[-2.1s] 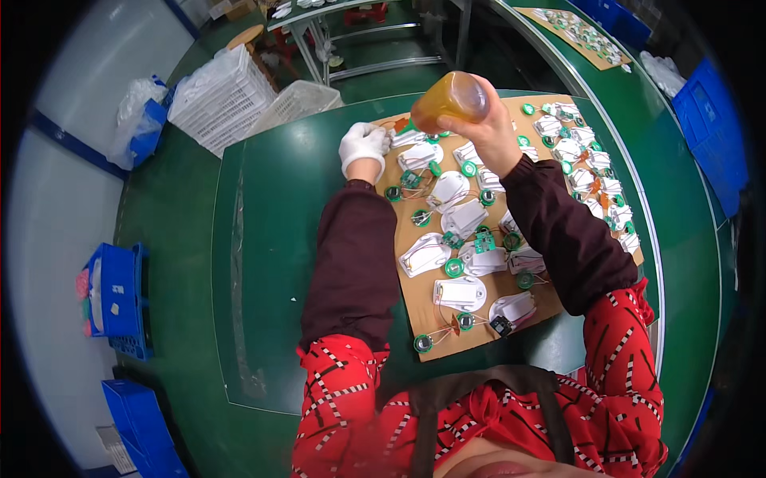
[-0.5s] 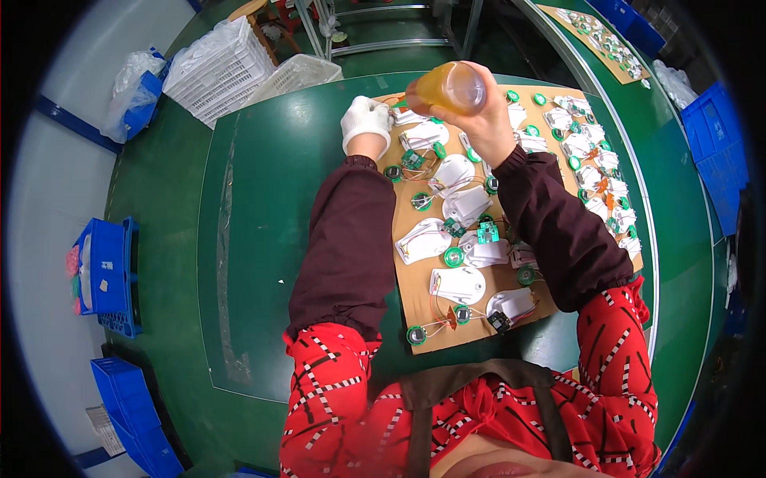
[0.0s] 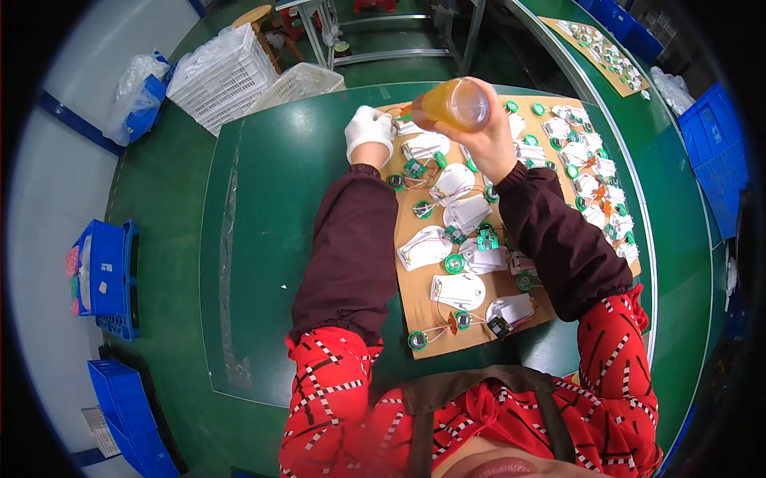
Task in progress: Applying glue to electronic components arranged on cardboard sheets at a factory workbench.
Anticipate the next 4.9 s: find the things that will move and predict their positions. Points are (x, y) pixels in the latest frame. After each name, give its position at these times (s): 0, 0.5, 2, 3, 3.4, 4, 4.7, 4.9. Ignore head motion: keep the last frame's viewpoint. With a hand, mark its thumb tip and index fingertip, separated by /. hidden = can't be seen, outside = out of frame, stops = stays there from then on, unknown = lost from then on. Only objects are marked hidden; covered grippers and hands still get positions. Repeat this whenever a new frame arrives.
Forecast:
amber glue bottle with green nozzle: (452, 106) (443, 109) (677, 164) (727, 309) (717, 363) (719, 313) (710, 361) (711, 332)
left hand: (384, 118)/(382, 121) (387, 123)/(386, 128) (386, 117)/(378, 118) (331, 123)/(330, 123) (324, 121)/(321, 121) (401, 104)/(397, 99) (319, 111)/(317, 113) (324, 114)/(323, 116)
right hand: (438, 129)/(458, 84) (430, 129)/(455, 86) (697, 190)/(687, 155) unknown

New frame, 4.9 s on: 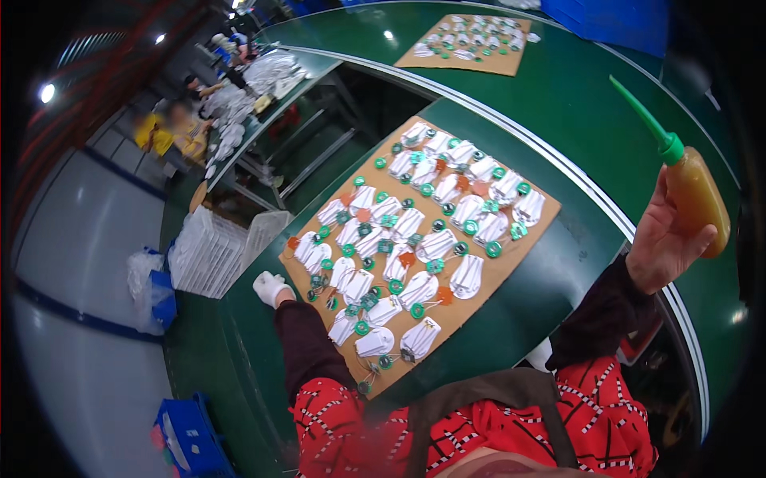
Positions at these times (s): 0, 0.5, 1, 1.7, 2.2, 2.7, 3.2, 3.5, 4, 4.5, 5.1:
amber glue bottle with green nozzle: (694, 195) (580, 168) (569, 179) (601, 192) (561, 195) (568, 180) stops
cardboard sheet with rows of components: (469, 43) (469, 43) (469, 43) (469, 43) (469, 43) (469, 43) (469, 43) (469, 43) (469, 43) (486, 58) (485, 56)
left hand: (265, 272)/(265, 273) (272, 288)/(279, 287) (274, 290)/(284, 289) (275, 278)/(280, 277) (276, 286)/(276, 284) (272, 283)/(273, 282) (270, 285)/(270, 284) (264, 292)/(266, 291) (261, 295)/(267, 294) (253, 301)/(261, 305) (468, 98)/(474, 119)
right hand: (714, 239)/(708, 188) (599, 168)/(585, 163) (586, 174)/(572, 170) (613, 171)/(597, 173) (553, 189)/(551, 158) (570, 187)/(572, 182) (579, 175)/(576, 177) (582, 157)/(575, 172) (564, 112)/(562, 127) (533, 94)/(540, 104) (526, 106)/(527, 110)

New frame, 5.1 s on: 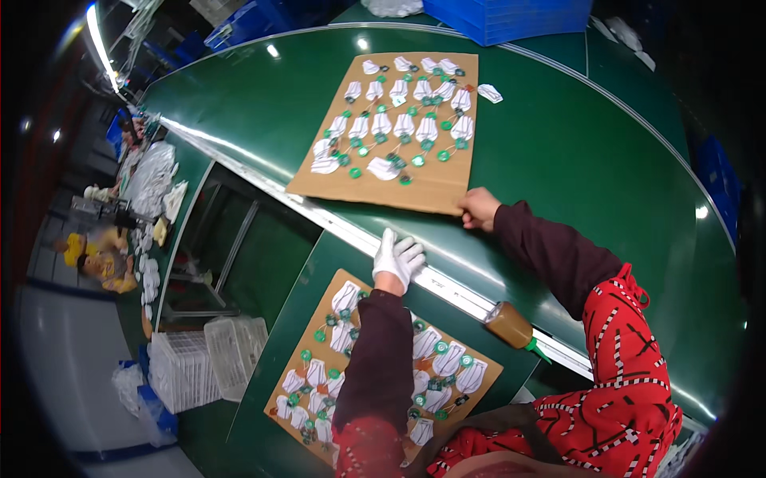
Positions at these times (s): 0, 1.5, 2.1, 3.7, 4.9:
cardboard sheet with rows of components: (395, 125) (406, 145) (396, 167) (283, 325) (306, 399)
white plastic component with wires: (490, 93) (432, 234) (325, 447) stops
left hand: (386, 231)/(396, 234) (403, 233)/(397, 236) (319, 235)/(320, 230) (261, 427)/(253, 415) outside
right hand: (456, 203)/(458, 206) (436, 220)/(437, 205) (510, 99)/(515, 101) (296, 153)/(298, 157) (189, 315)/(180, 306)

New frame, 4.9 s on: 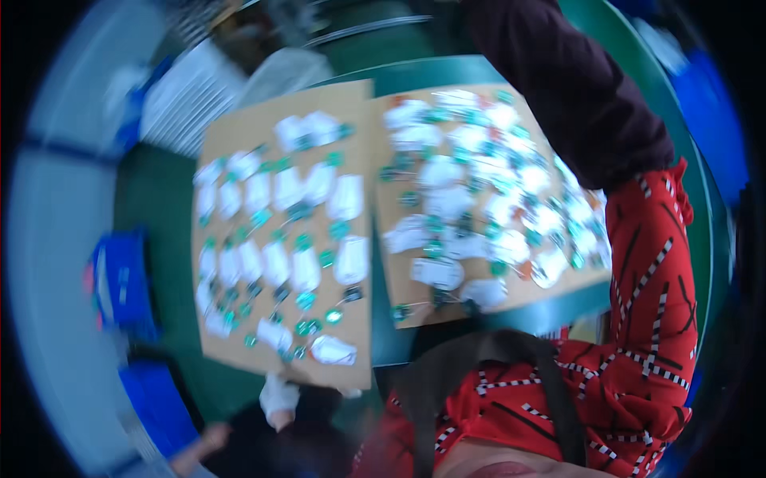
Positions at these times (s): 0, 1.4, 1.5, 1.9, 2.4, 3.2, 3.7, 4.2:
amber glue bottle with green nozzle: hidden (572, 82) (579, 90) (511, 116) (507, 107) (503, 113) (515, 111) (508, 110)
cardboard sheet with rows of components: (283, 233) (247, 244) stops
left hand: (292, 387)/(280, 377) (366, 266)/(353, 250) (374, 258)/(363, 243) (379, 212)/(369, 195) (433, 147)/(424, 142) (405, 152)/(398, 145) (414, 167)/(418, 148) (425, 138)/(407, 135)
right hand: outside (578, 71)/(560, 63) (585, 79)/(563, 63) (527, 109)/(493, 98) (528, 106)/(493, 95) (517, 119)/(494, 100) (527, 115)/(506, 99) (520, 123)/(506, 106)

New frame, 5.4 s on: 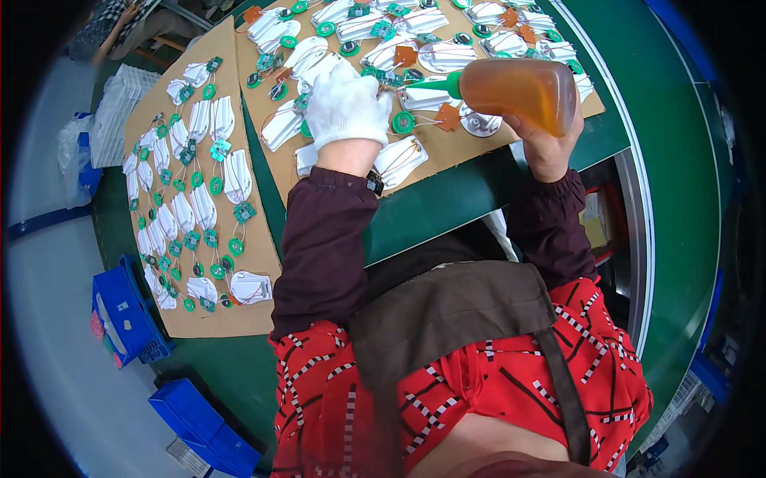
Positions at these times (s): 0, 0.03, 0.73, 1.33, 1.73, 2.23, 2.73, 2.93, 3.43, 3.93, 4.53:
amber glue bottle with green nozzle: (515, 92) (514, 92) (509, 122) (500, 61) (502, 36) (504, 33) (528, 38) (518, 43) (537, 71) (536, 81) (531, 86)
left hand: (382, 91)/(369, 91) (382, 91)/(370, 91) (388, 93)/(372, 90) (388, 96)/(375, 89) (393, 97)/(379, 89) (398, 98)/(383, 92) stops
right hand: (503, 114)/(534, 68) (503, 114)/(535, 68) (501, 136)/(532, 90) (501, 81)/(519, 31) (524, 51)/(523, 8) (541, 33)/(518, 11) (548, 29)/(532, 3) (540, 41)/(528, 9) (549, 89)/(549, 50) (537, 100)/(553, 56) (528, 108)/(547, 62)

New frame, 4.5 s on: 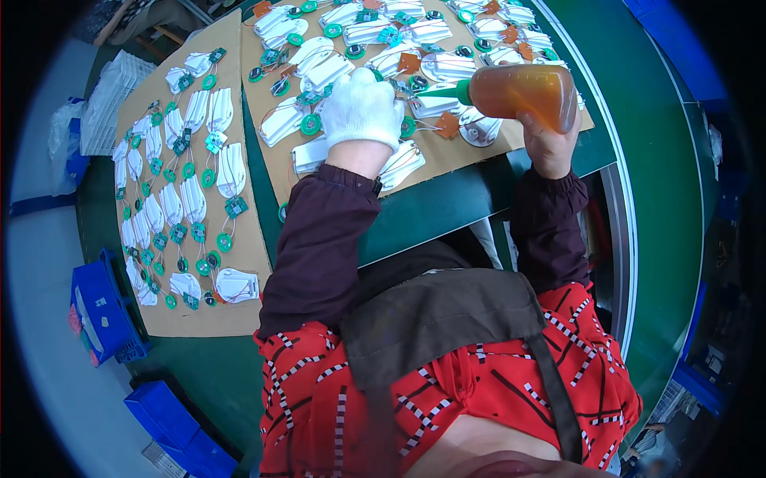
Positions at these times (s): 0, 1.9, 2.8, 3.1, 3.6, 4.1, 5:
amber glue bottle with green nozzle: (522, 94) (475, 211) (478, 196) (522, 207) (584, 64) (547, 58) (527, 26)
left hand: (395, 102)/(384, 96) (392, 102)/(380, 95) (396, 100)/(384, 95) (398, 105)/(379, 98) (377, 53)/(364, 49) (394, 56)/(381, 55) (384, 51)/(373, 50)
right hand: (518, 114)/(537, 73) (495, 227)/(465, 217) (496, 214)/(468, 204) (533, 241)/(525, 203) (611, 96)/(588, 63) (582, 56)/(552, 37) (579, 21)/(541, 0)

